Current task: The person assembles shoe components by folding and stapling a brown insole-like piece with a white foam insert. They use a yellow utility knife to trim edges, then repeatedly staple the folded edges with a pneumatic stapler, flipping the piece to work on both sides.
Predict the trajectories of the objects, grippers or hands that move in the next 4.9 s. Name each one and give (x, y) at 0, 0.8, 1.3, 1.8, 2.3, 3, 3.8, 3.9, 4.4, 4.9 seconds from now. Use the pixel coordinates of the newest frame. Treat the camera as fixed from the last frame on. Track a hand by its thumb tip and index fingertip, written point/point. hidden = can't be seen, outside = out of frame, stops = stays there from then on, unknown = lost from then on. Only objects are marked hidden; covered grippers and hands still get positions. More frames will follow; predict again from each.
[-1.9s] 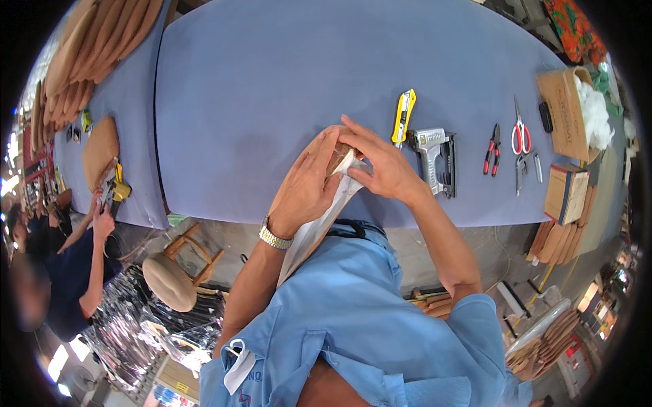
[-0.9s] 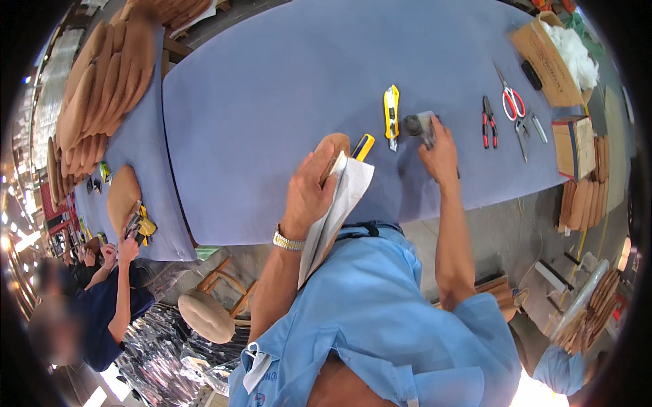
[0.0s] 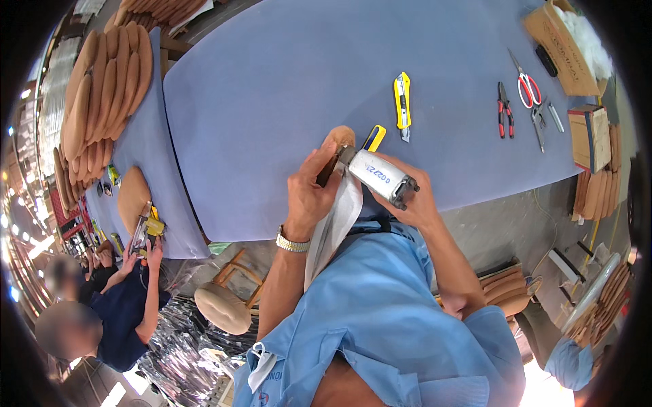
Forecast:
brown fabric-covered pad with white foam insert: (332, 201) (329, 194) (332, 194) (336, 197) (324, 213) (345, 215) (292, 193) (289, 188) (278, 182) (278, 170)
silver pneumatic stapler: (377, 175) (369, 168) (373, 163) (454, 146) stops
left hand: (334, 172)/(333, 143) (329, 167)/(327, 138) (332, 166)/(329, 139) (353, 176)/(325, 150) (379, 180)/(365, 155) (315, 278)/(318, 264) (275, 225)/(279, 209) (267, 228)/(280, 209) (281, 238)/(261, 225) (276, 239)/(256, 222)
right hand: (372, 193)/(372, 156) (366, 182)/(364, 148) (368, 180)/(361, 146) (448, 160)/(452, 133) (378, 128)/(376, 117) (388, 115)/(383, 107) (297, 232)/(287, 228) (292, 230)/(286, 229) (281, 227)/(278, 227) (281, 228)/(275, 229)

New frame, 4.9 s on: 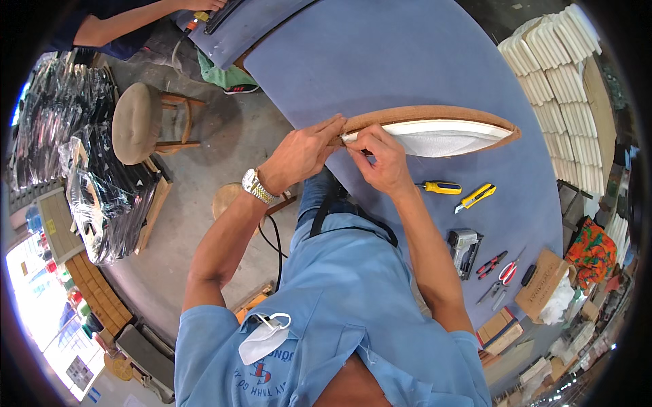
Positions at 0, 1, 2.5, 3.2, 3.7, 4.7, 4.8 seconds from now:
brown fabric-covered pad with white foam insert: (428, 130) (426, 122) (412, 143) (426, 131) stops
silver pneumatic stapler: (465, 250) (463, 240) (368, 197) (356, 166) (358, 159) (344, 151) (344, 152)
left hand: (332, 148)/(343, 118) (333, 140)/(343, 103) (350, 172)/(354, 144) (338, 139)/(349, 115) (338, 136)/(348, 112) (331, 139)/(344, 116) (331, 140)/(343, 117)
right hand: (352, 149)/(352, 145) (458, 234)/(479, 230) (359, 201)/(389, 183) (347, 175)/(377, 149) (346, 175)/(374, 146) (334, 171)/(359, 140) (333, 172)/(359, 141)

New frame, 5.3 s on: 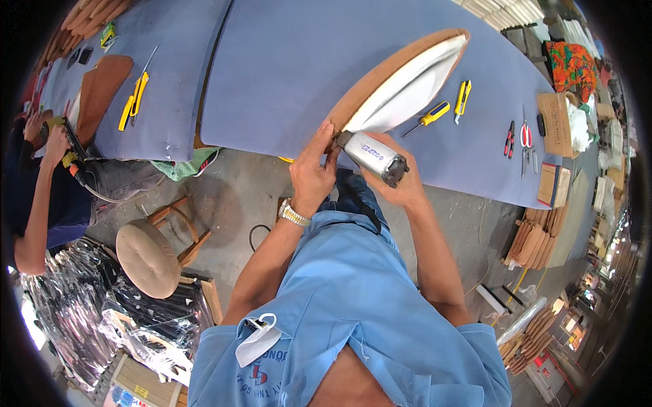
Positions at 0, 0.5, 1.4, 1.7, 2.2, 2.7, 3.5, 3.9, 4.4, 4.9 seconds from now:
brown fabric-covered pad with white foam insert: (397, 84) (405, 96) (370, 81) (378, 115) (392, 88) (392, 95) (409, 98) stops
silver pneumatic stapler: (373, 158) (441, 179) (492, 146) stops
yellow-handled screwdriver: (431, 117) (431, 117) (460, 108) (472, 109) stops
yellow utility knife: (461, 101) (461, 101) (482, 100) (486, 112) stops
left hand: (332, 151)/(326, 121) (348, 150)/(345, 112) (297, 123)/(290, 95) (321, 171)/(298, 140) (327, 140)/(296, 129) (390, 120)/(358, 64) unknown
right hand: (365, 171)/(364, 136) (431, 186)/(442, 163) (449, 99)/(446, 90) (437, 90)/(434, 88) (469, 49)/(456, 50) (457, 42)/(448, 38) (469, 59)/(460, 52) (463, 55)/(453, 49) stops

